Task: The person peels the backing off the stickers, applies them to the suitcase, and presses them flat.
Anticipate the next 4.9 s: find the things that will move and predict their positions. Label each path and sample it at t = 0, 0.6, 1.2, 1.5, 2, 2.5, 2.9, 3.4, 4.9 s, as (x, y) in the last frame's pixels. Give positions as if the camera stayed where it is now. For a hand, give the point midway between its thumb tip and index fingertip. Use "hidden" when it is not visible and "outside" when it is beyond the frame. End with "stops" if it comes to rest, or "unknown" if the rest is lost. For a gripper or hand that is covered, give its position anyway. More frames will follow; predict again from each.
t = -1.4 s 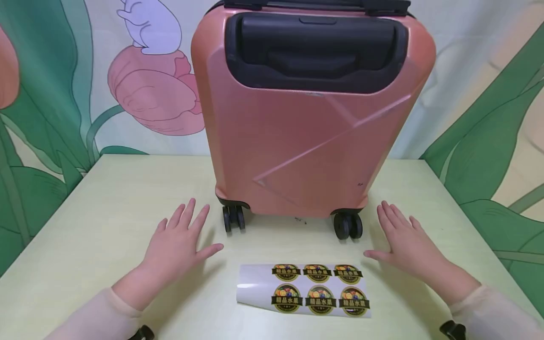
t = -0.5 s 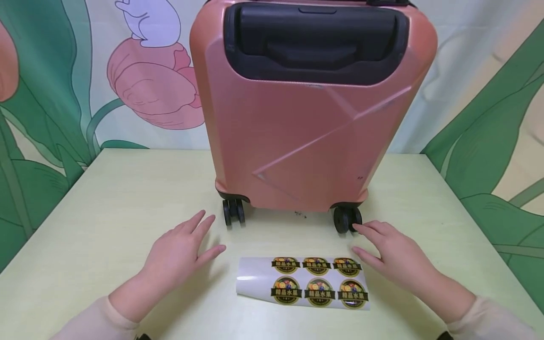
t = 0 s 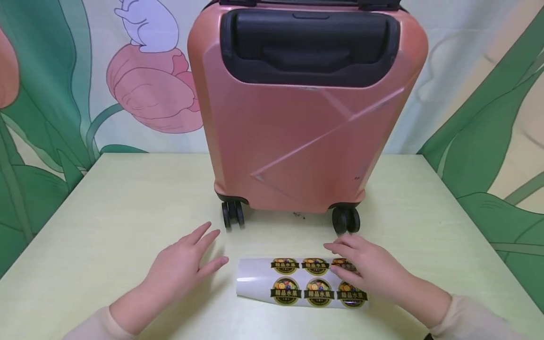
white sticker backing sheet: (303, 281) (303, 281) (300, 282) (300, 279) (300, 277) (300, 270) (297, 264) (295, 261) (294, 253)
round black and gold fruit sticker: (286, 291) (286, 291) (285, 291) (285, 288) (286, 285) (287, 275) (286, 265) (284, 261) (284, 253)
left hand: (226, 240) (239, 248) (241, 250) (240, 252) (240, 254) (235, 246) (248, 261) (274, 265) (279, 254)
right hand: (323, 251) (297, 277) (292, 281) (293, 279) (296, 270) (296, 264) (296, 257) (291, 252) (282, 255)

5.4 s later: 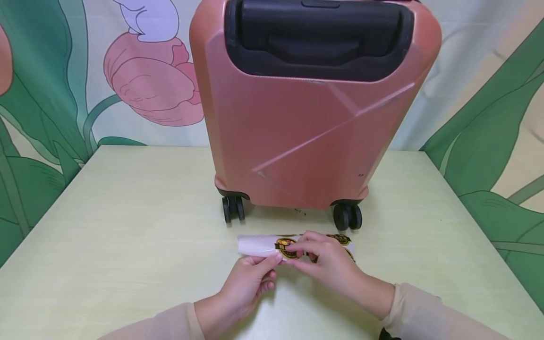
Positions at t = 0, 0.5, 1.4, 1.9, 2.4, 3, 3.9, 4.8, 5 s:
white sticker backing sheet: (296, 247) (294, 249) (297, 247) (295, 255) stops
round black and gold fruit sticker: (287, 247) (287, 249) (288, 247) (287, 246) (290, 246) (295, 241) (293, 243) (295, 230) (296, 228)
left hand: (283, 250) (283, 248) (282, 249) (280, 252) (279, 257) (277, 259) (278, 255) (288, 228) (287, 229)
right hand: (285, 251) (284, 252) (289, 251) (289, 250) (292, 241) (302, 232) (300, 234) (295, 235) (295, 236)

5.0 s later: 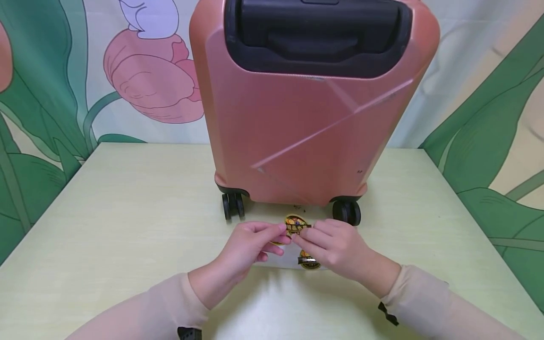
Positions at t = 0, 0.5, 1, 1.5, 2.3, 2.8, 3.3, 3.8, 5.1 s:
round black and gold fruit sticker: (295, 225) (290, 216) (289, 214) (296, 196) (278, 162) (265, 134) (251, 108) (241, 102) (239, 100)
left hand: (287, 226) (279, 222) (277, 220) (263, 204) (219, 130) (215, 107) (219, 101) (219, 102) (221, 95)
right hand: (294, 232) (302, 210) (302, 214) (310, 199) (295, 169) (285, 143) (272, 123) (263, 116) (261, 114)

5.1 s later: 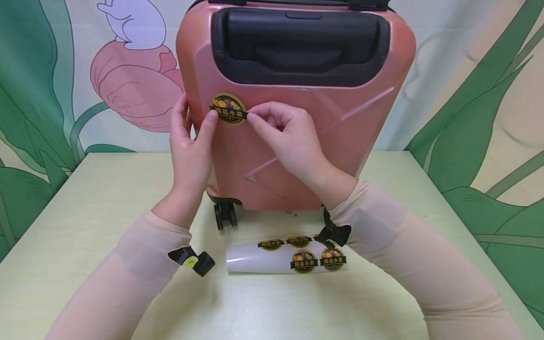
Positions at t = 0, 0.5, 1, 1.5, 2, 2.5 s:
right hand: (249, 122) (249, 123) (251, 123) (263, 115) (292, 87) (289, 96)

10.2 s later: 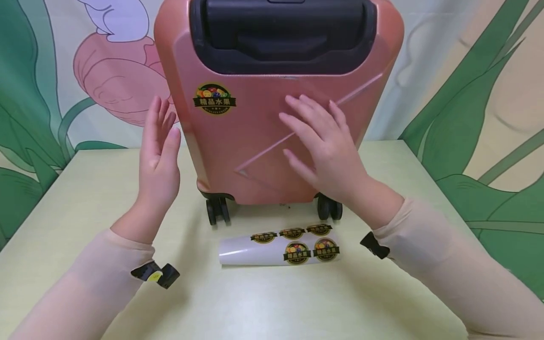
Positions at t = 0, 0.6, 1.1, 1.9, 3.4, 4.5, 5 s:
left hand: (178, 116) (191, 169) (217, 204) (244, 227) (256, 230) stops
right hand: (282, 136) (282, 209) (273, 230) (269, 239) (270, 231) stops

